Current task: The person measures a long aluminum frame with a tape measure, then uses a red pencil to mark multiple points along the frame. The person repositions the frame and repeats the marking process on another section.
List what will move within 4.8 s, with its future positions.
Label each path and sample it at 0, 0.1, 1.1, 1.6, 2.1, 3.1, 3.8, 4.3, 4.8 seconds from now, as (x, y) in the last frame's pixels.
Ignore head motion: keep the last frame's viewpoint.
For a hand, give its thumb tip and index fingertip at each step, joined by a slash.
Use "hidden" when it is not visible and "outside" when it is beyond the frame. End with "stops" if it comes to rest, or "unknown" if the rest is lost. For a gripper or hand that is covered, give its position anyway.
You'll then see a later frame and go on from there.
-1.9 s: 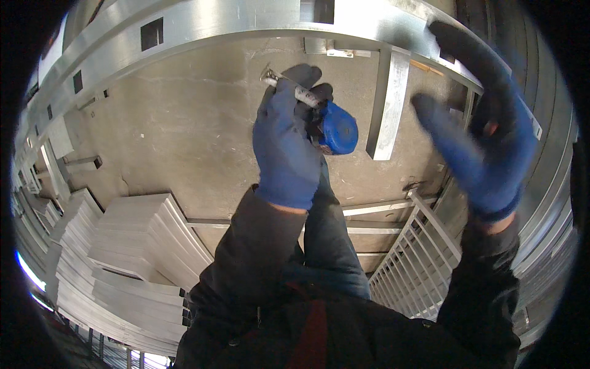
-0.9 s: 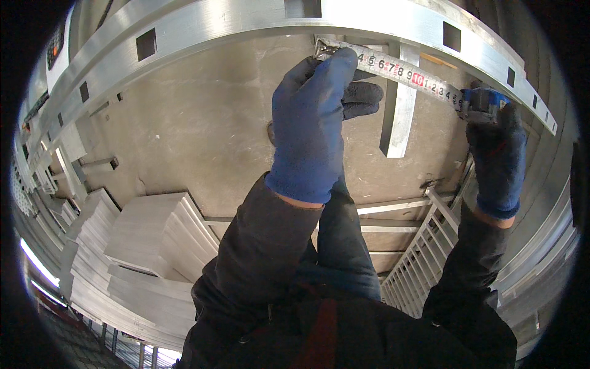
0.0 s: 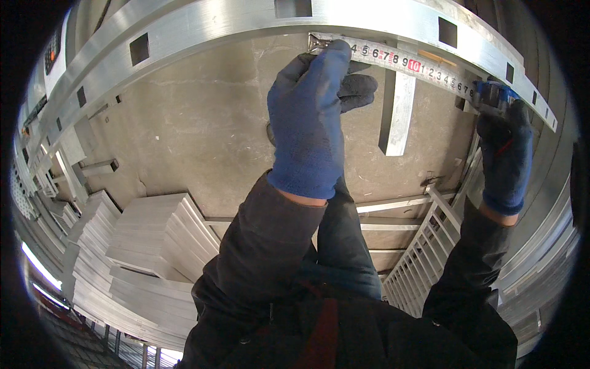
blue tape measure: (493, 98) (493, 97) (493, 92) (493, 90) (494, 92) (214, 324) (105, 305) (79, 285) (50, 257)
left hand: (332, 49)/(346, 48) (331, 49)/(346, 46) (335, 55)/(337, 41) (328, 48)/(336, 40) (331, 51)/(343, 43) (240, 327)/(235, 310) (97, 302)/(98, 293) (78, 278)/(76, 272) (51, 256)/(50, 251)
right hand: (517, 108)/(493, 96) (516, 108)/(493, 96) (496, 120)/(503, 90) (492, 122)/(504, 90) (496, 123)/(505, 89) (204, 354)/(200, 331) (82, 294)/(83, 285) (66, 281)/(65, 273) (50, 265)/(50, 258)

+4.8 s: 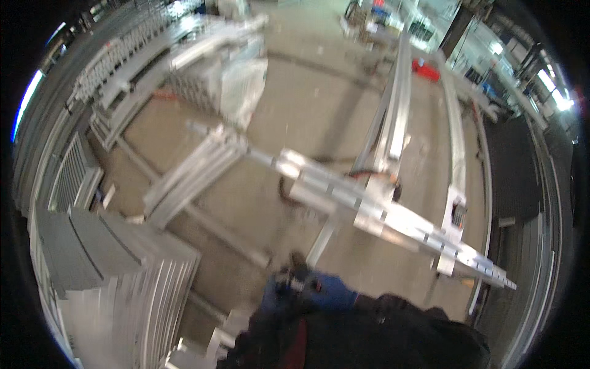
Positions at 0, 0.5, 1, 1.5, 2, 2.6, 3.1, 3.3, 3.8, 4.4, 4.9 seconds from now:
blue tape measure: (286, 280) (242, 193) (251, 169) (253, 164) (257, 162) (257, 162) (256, 161) (256, 161) (257, 161) (246, 193) (269, 236)
left hand: (288, 281)/(292, 276) (243, 193)/(244, 190) (242, 169)/(248, 169) (242, 160)/(248, 161) (242, 159)/(248, 159) (245, 158)/(250, 159) (246, 158)/(253, 158) (247, 159)/(253, 159) (247, 158)/(253, 158) (243, 199)/(246, 198) (269, 249)/(276, 228)
right hand: (304, 293)/(309, 285) (294, 206)/(291, 208) (296, 190)/(293, 193) (298, 188)/(295, 189) (296, 189)/(295, 185) (298, 189)/(296, 183) (301, 186)/(297, 186) (301, 186)/(297, 187) (302, 187)/(298, 186) (274, 214)/(276, 214) (260, 235)/(270, 231)

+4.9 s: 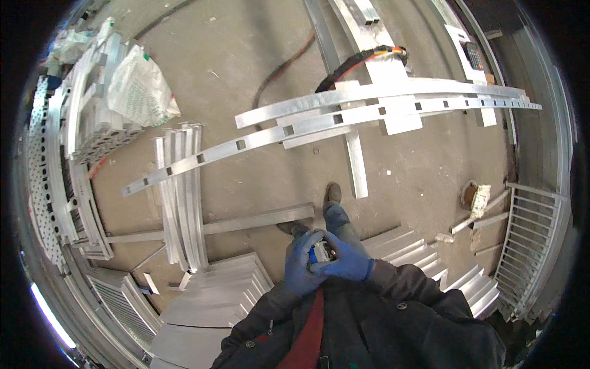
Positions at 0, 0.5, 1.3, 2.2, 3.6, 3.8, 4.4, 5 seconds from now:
blue tape measure: (321, 253) (390, 205) (468, 87) stops
red pencil: hidden hidden hidden hidden (542, 144) (540, 140) (537, 145) (535, 128)
long aluminum frame bar with square holes: (466, 103) (466, 103) (466, 103) (466, 103) (478, 89) (483, 96) (492, 100) (483, 102)
left hand: (333, 263)/(319, 234) (338, 246)/(328, 223) (392, 181)/(384, 172) (499, 132)/(490, 123) (512, 109)/(506, 96) (510, 109)/(504, 97) (511, 108)/(506, 96) (513, 108)/(509, 98)
right hand: (314, 267)/(313, 238) (385, 219)/(390, 201) (468, 95)/(469, 82) (500, 142)/(497, 141) (541, 140)/(539, 137) (539, 135)/(536, 133) (536, 141)/(533, 140) (535, 123)/(532, 124)

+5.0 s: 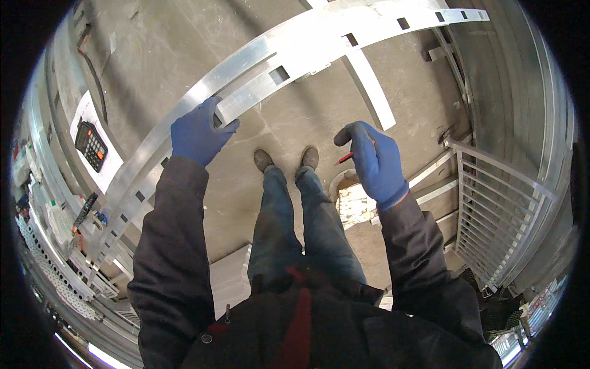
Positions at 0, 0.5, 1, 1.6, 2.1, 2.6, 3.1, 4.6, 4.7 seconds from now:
red pencil: (348, 157) (346, 96) (308, 76) (298, 76) (297, 77) (301, 76) (300, 70) (285, 45) (284, 44)
left hand: (236, 124)/(218, 102) (237, 121)/(223, 102) (237, 122)/(225, 100) (238, 123)/(224, 103) (238, 125)/(225, 105) (239, 125)/(227, 106) (239, 126)/(226, 108) (194, 160)/(177, 135) (192, 160)/(177, 136)
right hand: (355, 133)/(342, 137) (351, 92)/(336, 91) (299, 77)/(301, 68) (287, 80)/(287, 70) (282, 79)/(283, 71) (288, 80)/(293, 70) (288, 76)/(293, 68) (304, 74)/(285, 57) (305, 74)/(285, 57)

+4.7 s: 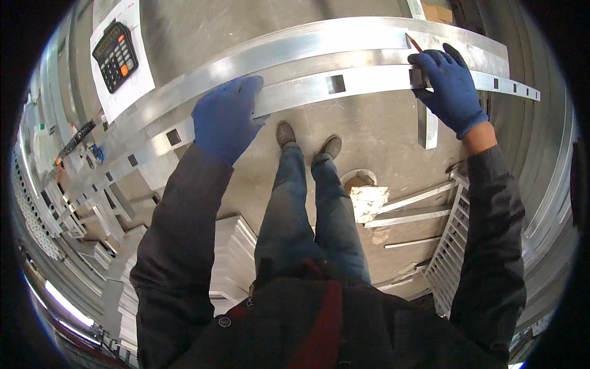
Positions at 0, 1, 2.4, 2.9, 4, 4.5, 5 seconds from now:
red pencil: (417, 46) (366, 99) hidden (398, 98) (263, 131) (265, 126) (260, 121)
long aluminum frame bar with square holes: (149, 151) (147, 150) (148, 151) (146, 151) (139, 157) stops
left hand: (264, 113)/(259, 77) (265, 112)/(262, 82) (264, 115)/(263, 83) (263, 114)/(261, 83) (201, 140)/(192, 111) stops
right hand: (420, 82)/(415, 58) (347, 92)/(350, 81) (343, 92)/(349, 85) (406, 109)/(391, 92) (256, 134)/(261, 123) (251, 120)/(256, 112) (247, 114)/(252, 108)

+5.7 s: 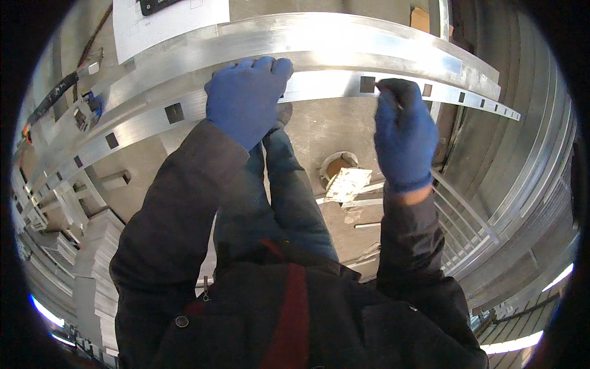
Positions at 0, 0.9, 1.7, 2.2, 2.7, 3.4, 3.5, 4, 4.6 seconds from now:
red pencil: (395, 101) (298, 103) (299, 116) (293, 101) (283, 89) (194, 142) (189, 135) (196, 137) (185, 122)
long aluminum frame bar with square holes: (178, 112) (190, 105) (193, 104) (190, 107) (193, 107) (175, 110) stops
left hand: (277, 102)/(281, 67) (211, 113)/(203, 76) (213, 112)/(208, 75) (206, 106)/(206, 78) (213, 115)/(209, 75) (147, 131)/(133, 104) (148, 131)/(134, 105) (145, 130)/(135, 106) (148, 138)/(138, 103)
right hand: (382, 92)/(386, 89) (298, 116)/(299, 104) (280, 102)/(285, 91) (274, 90)/(285, 86) (293, 101)/(290, 87) (195, 152)/(196, 140) (191, 147)/(192, 135) (184, 128)/(188, 116) (174, 117)/(181, 112)

